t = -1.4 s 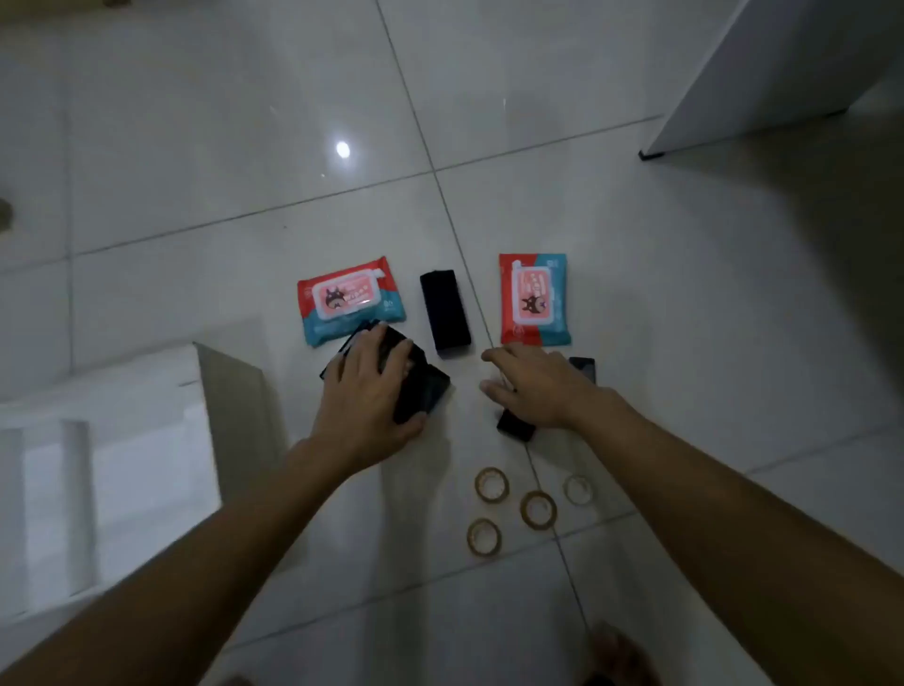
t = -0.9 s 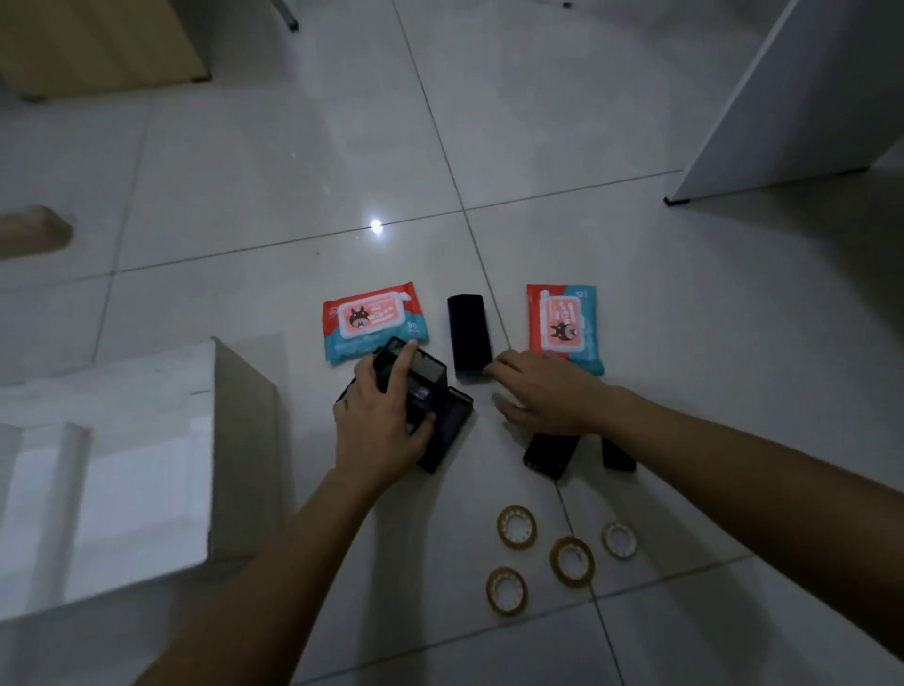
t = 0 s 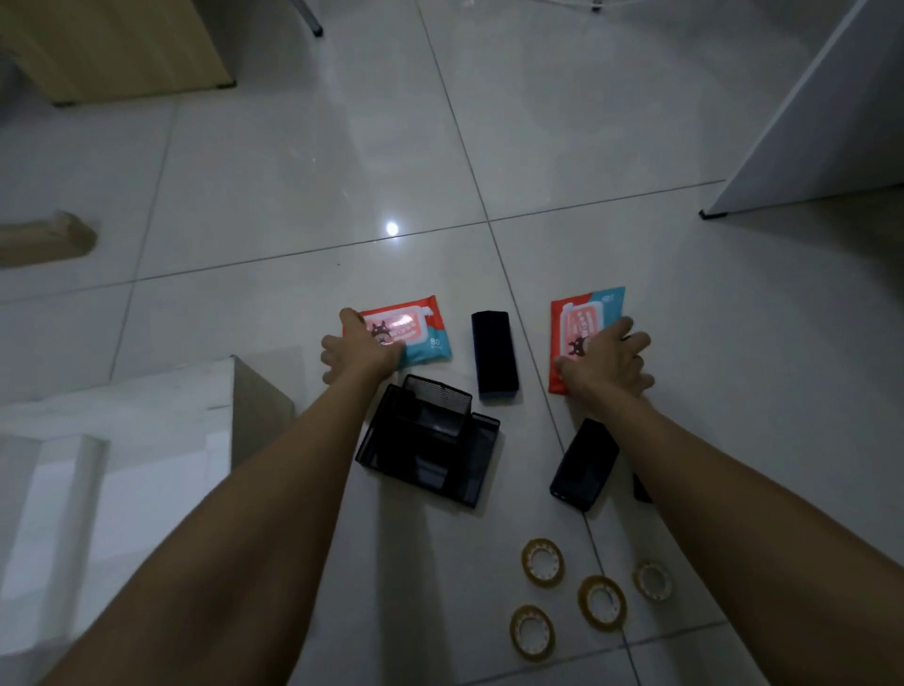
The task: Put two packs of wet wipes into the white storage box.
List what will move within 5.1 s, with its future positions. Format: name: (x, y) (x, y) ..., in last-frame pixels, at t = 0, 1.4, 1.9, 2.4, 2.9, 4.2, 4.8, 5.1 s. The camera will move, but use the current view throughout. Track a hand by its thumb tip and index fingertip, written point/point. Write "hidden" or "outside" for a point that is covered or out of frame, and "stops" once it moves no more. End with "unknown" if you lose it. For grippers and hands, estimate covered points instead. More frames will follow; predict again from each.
red and teal wet wipes pack: (403, 331) outside outside outside outside outside outside (7, 449)
red and teal wet wipes pack: (585, 334) outside outside outside outside outside outside outside
left hand: (403, 349)/(362, 326) outside outside (1, 518)/outside (0, 520)/outside (10, 525)/outside (34, 510)/outside (20, 512)/outside
right hand: (556, 363)/(626, 325) (49, 301)/(82, 259) outside outside outside outside/(14, 465) outside/(12, 478) (13, 503)/outside

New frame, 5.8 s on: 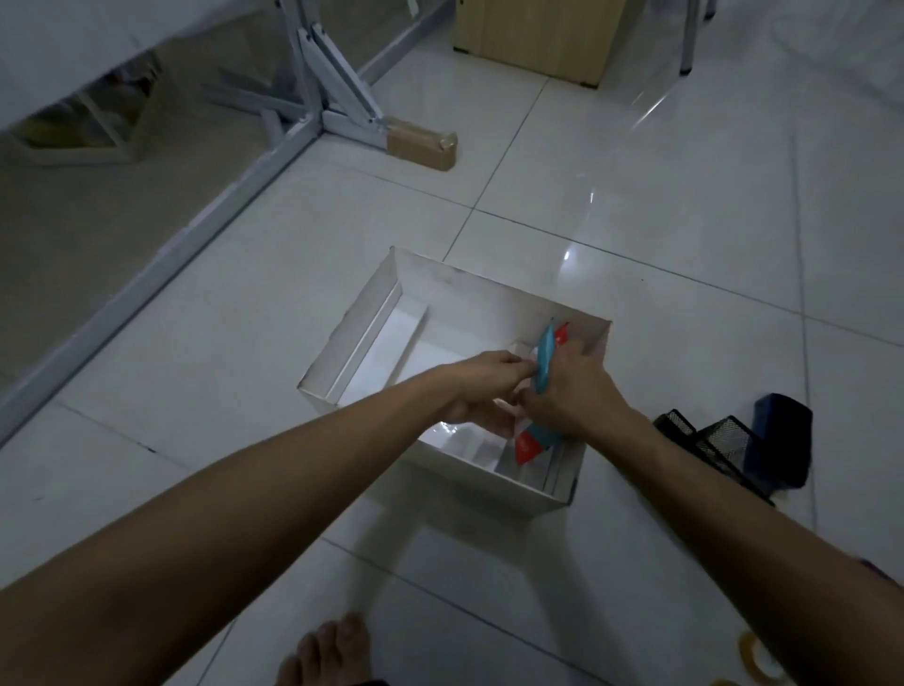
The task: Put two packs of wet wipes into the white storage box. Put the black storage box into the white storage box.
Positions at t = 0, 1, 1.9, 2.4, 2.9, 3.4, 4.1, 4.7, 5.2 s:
red and teal wet wipes pack: (559, 339) (552, 356) (546, 364) (547, 377) (558, 371) (662, 382) stops
red and teal wet wipes pack: (538, 392) (518, 418) (509, 429) (508, 444) (511, 456) (647, 414) stops
black mesh desk organizer: (710, 450) (710, 450) (710, 450) (710, 450) (710, 450) (747, 503) (796, 442) (497, 307) (464, 340)
left hand: (545, 369)/(535, 384) (530, 416)/(518, 410) (515, 408)/(518, 416) (569, 405)/(548, 391) (620, 373)/(591, 339) (678, 497)/(685, 442) (714, 491)/(720, 369) (509, 354)/(445, 286) (488, 388)/(403, 300)
right hand: (517, 391)/(557, 349) (537, 409)/(541, 411) (518, 414)/(532, 408) (580, 357)/(583, 339) (636, 351)/(645, 330) (701, 491)/(731, 410) (755, 418)/(755, 346) (558, 398)/(584, 322) (553, 383)/(599, 305)

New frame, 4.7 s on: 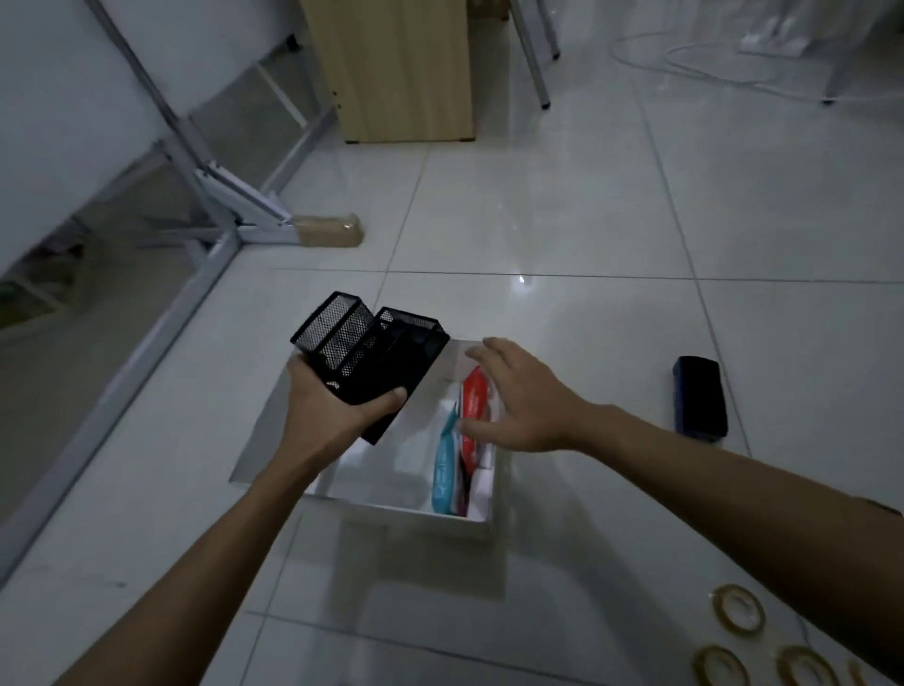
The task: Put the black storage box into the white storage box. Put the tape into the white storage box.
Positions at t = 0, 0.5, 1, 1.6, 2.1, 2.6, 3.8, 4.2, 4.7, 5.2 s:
black mesh desk organizer: (370, 359) (358, 394) (456, 390) (493, 404) (482, 411) (475, 418) stops
yellow tape roll: (739, 610) (739, 610) (739, 610) (739, 610) (739, 610) (739, 610) (758, 630) (707, 523) (631, 367) (437, 339)
yellow tape roll: (720, 669) (720, 669) (720, 669) (720, 669) (720, 669) (720, 669) (732, 677) (746, 626) (642, 400) (443, 361)
yellow tape roll: (807, 669) (807, 669) (807, 669) (807, 669) (807, 669) (807, 669) (800, 672) (814, 652) (722, 483) (526, 372)
pale clear tape roll: (875, 680) (875, 680) (875, 680) (875, 680) (875, 680) (875, 680) hidden hidden (712, 428) (509, 330)
left hand: (404, 394)/(335, 352) (400, 430)/(308, 374) (489, 431)/(430, 368) (483, 422)/(497, 349) (460, 440)/(476, 375) (551, 404)/(535, 336) (741, 661)/(784, 643) (754, 614)/(769, 596) (645, 392)/(650, 381) (447, 356)/(450, 348)
right hand: (458, 420)/(470, 346) (468, 407)/(484, 327) (547, 393)/(562, 309) (579, 381)/(590, 289) (583, 377)/(591, 286) (589, 376)/(597, 304) outside/(805, 653) (840, 677)/(830, 657) (722, 448)/(720, 448) (518, 337)/(512, 343)

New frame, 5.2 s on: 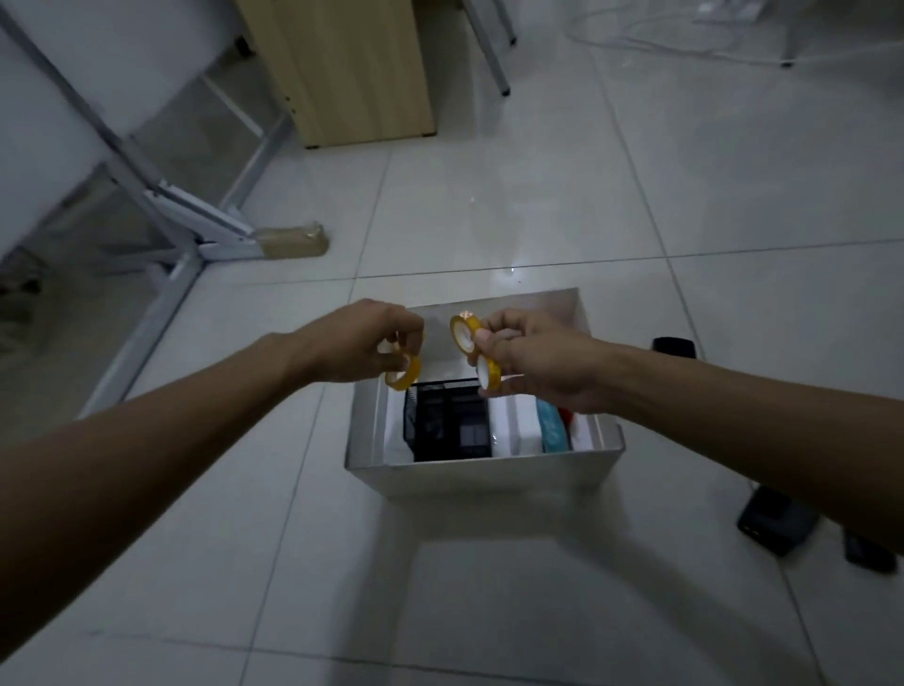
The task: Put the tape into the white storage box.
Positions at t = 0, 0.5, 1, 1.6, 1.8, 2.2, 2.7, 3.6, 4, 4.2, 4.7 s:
yellow tape roll: (395, 348) hidden hidden (406, 371) (399, 360) stops
yellow tape roll: (403, 371) (380, 385) (384, 384) stops
yellow tape roll: (489, 373) (458, 370) (464, 370) (473, 379) (466, 378) (371, 398) (374, 396) (394, 419) stops
pale clear tape roll: (465, 332) (433, 338) (442, 341) (451, 352) (437, 351) hidden hidden hidden (442, 365) (435, 360) (444, 369)
left hand: (407, 365)/(408, 356) (391, 366)/(402, 363) (400, 383)/(414, 349) (388, 374)/(401, 365) (395, 359)/(398, 345) (363, 362)/(360, 331) (388, 413)/(385, 379) (399, 432)/(400, 388) (393, 430)/(400, 395) (394, 431)/(395, 399) (391, 419)/(399, 356)
right hand: (475, 338)/(470, 345) (445, 341)/(445, 344) (447, 347)/(450, 351) (453, 357)/(459, 361) (443, 358)/(447, 358) (379, 402)/(379, 393) (383, 404)/(379, 393) (429, 356)/(431, 341) (417, 371)/(428, 360) (411, 360)/(424, 359) (419, 365)/(438, 367)

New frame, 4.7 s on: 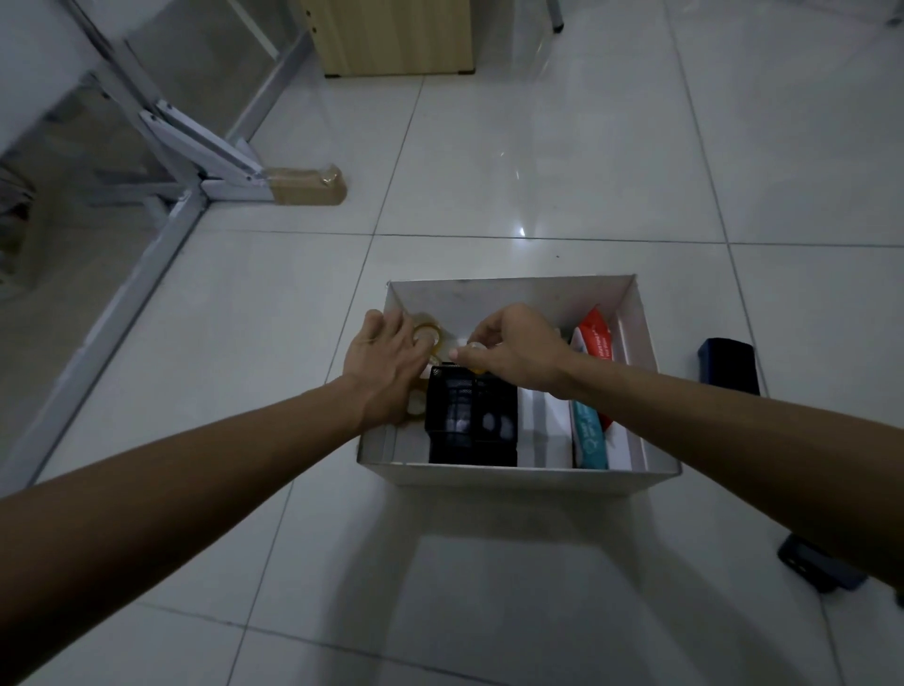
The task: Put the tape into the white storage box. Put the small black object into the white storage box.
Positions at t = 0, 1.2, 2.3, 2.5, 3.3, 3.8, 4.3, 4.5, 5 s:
pale clear tape roll: (476, 355) (454, 353) (407, 435) (416, 443) stops
blue and black board eraser: (729, 365) (729, 365) (729, 365) (729, 365) (729, 365) (729, 365) (729, 365) (729, 365) (762, 380)
left hand: (411, 404)/(424, 334) (416, 396)/(423, 343) (415, 446)/(433, 383) (426, 443)/(437, 381) (416, 426)/(436, 349) (590, 416)/(596, 330) (778, 485)/(781, 429) (778, 459)/(750, 411) (782, 427)/(720, 360)
right hand: (449, 350)/(469, 352) (431, 370)/(432, 326) (469, 417)/(464, 366) (467, 415)/(463, 365) (476, 402)/(471, 357) (654, 334)/(656, 317) (861, 468)/(877, 443) outside (902, 505)/(889, 478)

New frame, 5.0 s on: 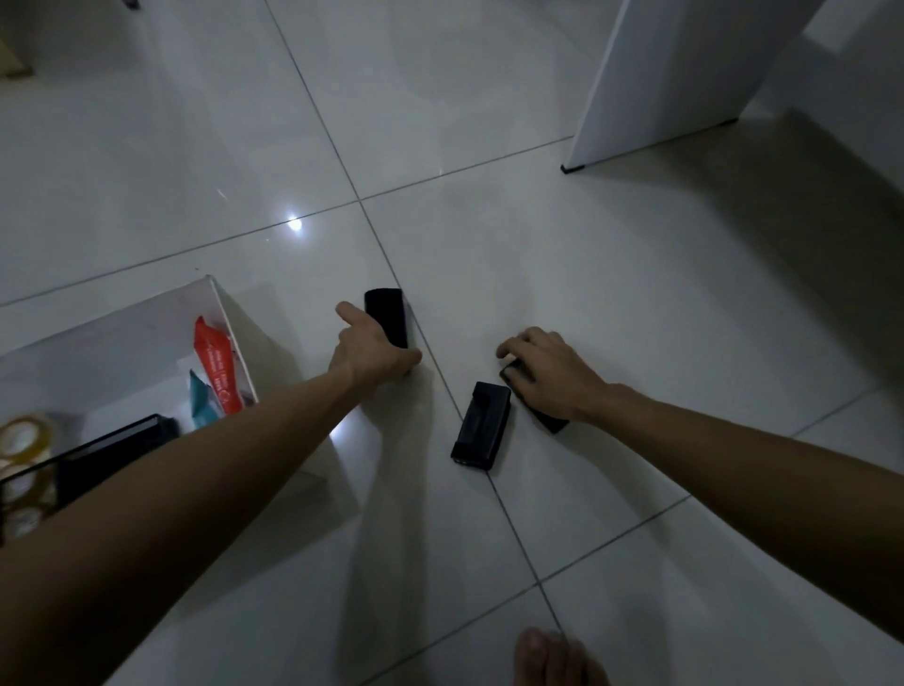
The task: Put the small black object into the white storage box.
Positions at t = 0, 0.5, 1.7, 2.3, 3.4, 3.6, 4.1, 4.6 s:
blue and black board eraser: (387, 322) (335, 245) outside (17, 417) (25, 434) stops
black board eraser: (482, 424) (473, 432) (116, 404) (138, 360) (159, 366) (133, 360) (91, 417) (135, 441)
slim black rectangular object: (535, 399) hidden (505, 431) stops
left hand: (420, 354)/(360, 317) (336, 279)/(315, 254) outside outside/(13, 390) (38, 425)/(53, 376) (15, 399)/(13, 373) (20, 393)/(74, 419) (134, 443)/(91, 455)
right hand: (512, 373)/(503, 357) (483, 425)/(450, 405) (24, 428)/(86, 419) (64, 378)/(111, 362) (98, 385)/(130, 357) (76, 378)/(82, 356) (41, 427)/(54, 426) (152, 357)/(125, 347)

